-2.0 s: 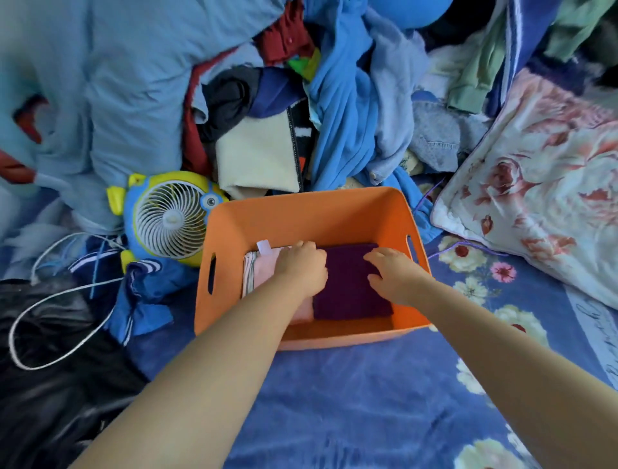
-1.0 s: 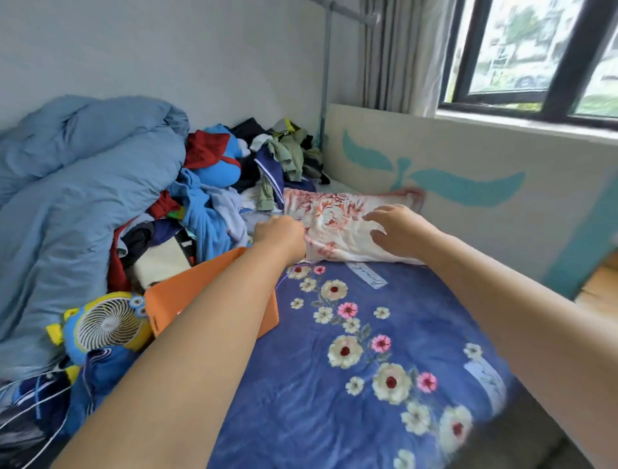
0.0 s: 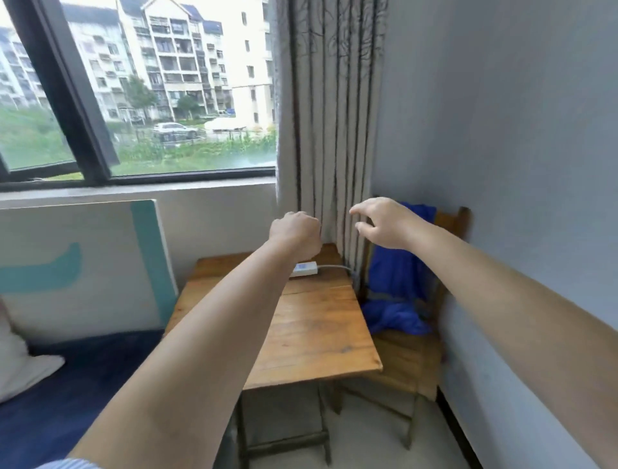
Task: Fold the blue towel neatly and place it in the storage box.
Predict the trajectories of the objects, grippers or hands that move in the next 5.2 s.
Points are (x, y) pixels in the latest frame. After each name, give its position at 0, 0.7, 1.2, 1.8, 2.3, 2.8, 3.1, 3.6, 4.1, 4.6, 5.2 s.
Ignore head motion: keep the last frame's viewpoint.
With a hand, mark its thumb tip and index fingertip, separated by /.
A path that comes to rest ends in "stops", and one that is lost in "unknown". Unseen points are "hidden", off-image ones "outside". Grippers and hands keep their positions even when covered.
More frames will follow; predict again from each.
blue towel: (403, 253) (403, 253) (403, 253) (403, 253) (434, 249) (436, 242) (427, 217) (333, 216) (250, 262) (239, 234) (231, 283)
left hand: (307, 233)/(312, 233) (374, 207)/(373, 211) (397, 210)/(393, 212) (415, 212)/(413, 215) (435, 211)/(425, 213) (423, 203)/(420, 204) (409, 172)/(410, 175) (296, 169)/(300, 172) (188, 225)/(192, 224) (188, 188)/(190, 192) (189, 283)/(188, 284)
right hand: (357, 222)/(349, 207) (431, 211)/(429, 214) (433, 210)/(437, 214) (440, 216)/(442, 219) (455, 218)/(455, 221) (461, 211)/(462, 213) (450, 176)/(449, 180) (357, 167)/(357, 171) (286, 205)/(289, 206) (259, 180)/(260, 182) (259, 286)/(257, 286)

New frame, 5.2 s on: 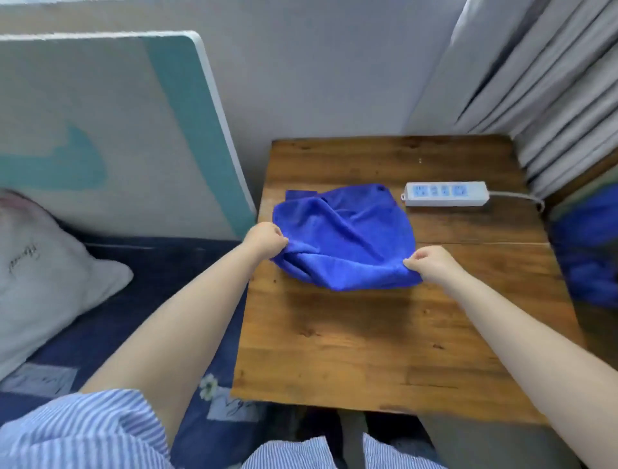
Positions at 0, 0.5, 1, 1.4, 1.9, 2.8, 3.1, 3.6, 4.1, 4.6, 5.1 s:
blue towel: (346, 238) (340, 297) (340, 304) (342, 310) (341, 297) (340, 315) (341, 315) (340, 314) (341, 306) stops
left hand: (278, 245)/(280, 255) (250, 345)/(249, 351) (271, 284)/(263, 292) (280, 244)/(278, 235) (293, 239)/(292, 233) (287, 257)/(288, 248) (289, 252)/(292, 244) (269, 281)/(274, 273) (281, 250)/(280, 249) (286, 227)/(281, 229) (286, 228)/(292, 225)
right hand: (406, 266)/(410, 276) (418, 378)/(413, 385) (406, 307)/(408, 309) (387, 259)/(381, 243) (393, 249)/(388, 247) (383, 291)/(380, 286) (385, 297)/(378, 286) (390, 287)/(385, 286) (404, 271)/(395, 267) (410, 254)/(406, 252) (410, 248)/(405, 246)

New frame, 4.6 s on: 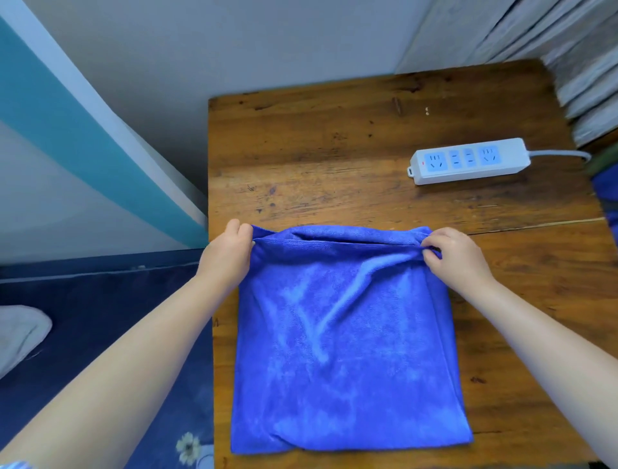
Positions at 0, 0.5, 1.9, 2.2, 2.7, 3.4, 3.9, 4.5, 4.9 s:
blue towel: (346, 338) (345, 336) (343, 338) (341, 338) (334, 347) (346, 323) (333, 255) (321, 171) (338, 289)
left hand: (250, 236)/(243, 240) (250, 235)/(257, 227) (222, 243)/(228, 235) (204, 236)/(208, 232) (74, 284)/(112, 261) unknown
right hand: (430, 250)/(424, 246) (433, 244)/(424, 242) (430, 233)/(428, 233) (444, 232)/(444, 233) (539, 237)/(520, 224) unknown

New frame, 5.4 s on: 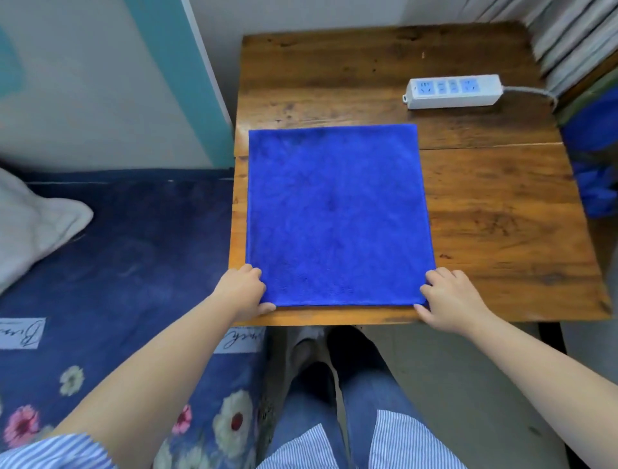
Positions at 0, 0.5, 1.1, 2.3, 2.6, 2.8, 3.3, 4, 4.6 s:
blue towel: (338, 217) (339, 230) (339, 230) (342, 237) (342, 248) (343, 252) (339, 254) stops
left hand: (272, 299)/(254, 292) (310, 180)/(305, 163) (291, 142)/(283, 126) (231, 225)/(234, 225) (232, 286)/(236, 287) (225, 307)/(236, 302) (245, 300)/(250, 294) (309, 234)/(306, 212) (270, 220)/(256, 200)
right hand: (423, 314)/(437, 306) (343, 182)/(339, 163) (370, 138)/(373, 123) (444, 224)/(438, 219) (451, 276)/(445, 269) (454, 292)/(449, 284) (449, 314)/(441, 306) (338, 236)/(331, 212) (406, 221)/(416, 201)

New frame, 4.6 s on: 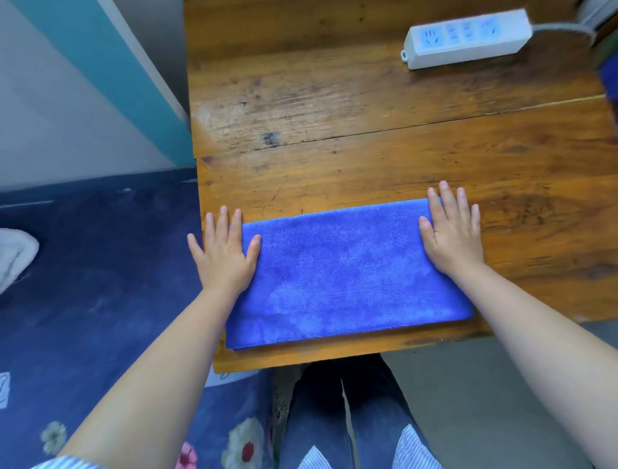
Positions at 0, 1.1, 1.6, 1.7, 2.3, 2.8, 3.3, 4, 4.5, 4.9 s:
blue towel: (345, 273) (348, 263) (360, 257) (349, 260) (310, 263) (300, 267) (300, 267) (296, 268) (295, 273) (203, 357)
left hand: (252, 235)/(231, 209) (364, 271)/(349, 229) (334, 179)/(344, 193) (319, 164)/(330, 181) (256, 223)/(247, 201) (235, 251)/(220, 225) (288, 286)/(268, 251) (299, 357)/(295, 317) (287, 372)/(290, 343) (144, 397)/(141, 369)
right hand: (420, 218)/(430, 190) (450, 289)/(459, 279) (437, 265)/(435, 255) (408, 289)/(405, 279) (299, 333)/(292, 320) (319, 305)/(302, 294) (327, 259)/(327, 224) (378, 310)/(351, 302) (363, 301)/(351, 294) (255, 299)/(245, 285)

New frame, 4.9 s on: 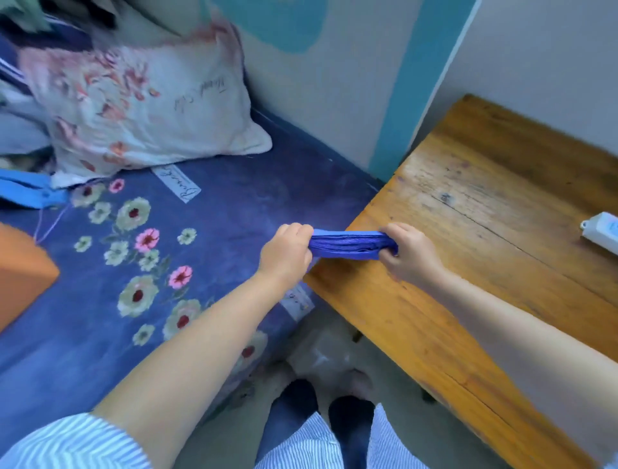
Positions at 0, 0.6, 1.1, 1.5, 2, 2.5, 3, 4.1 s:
blue towel: (350, 245) outside hidden outside outside outside outside (1, 275)
left hand: (298, 242)/(302, 232) outside unknown
right hand: (385, 248)/(382, 240) outside unknown

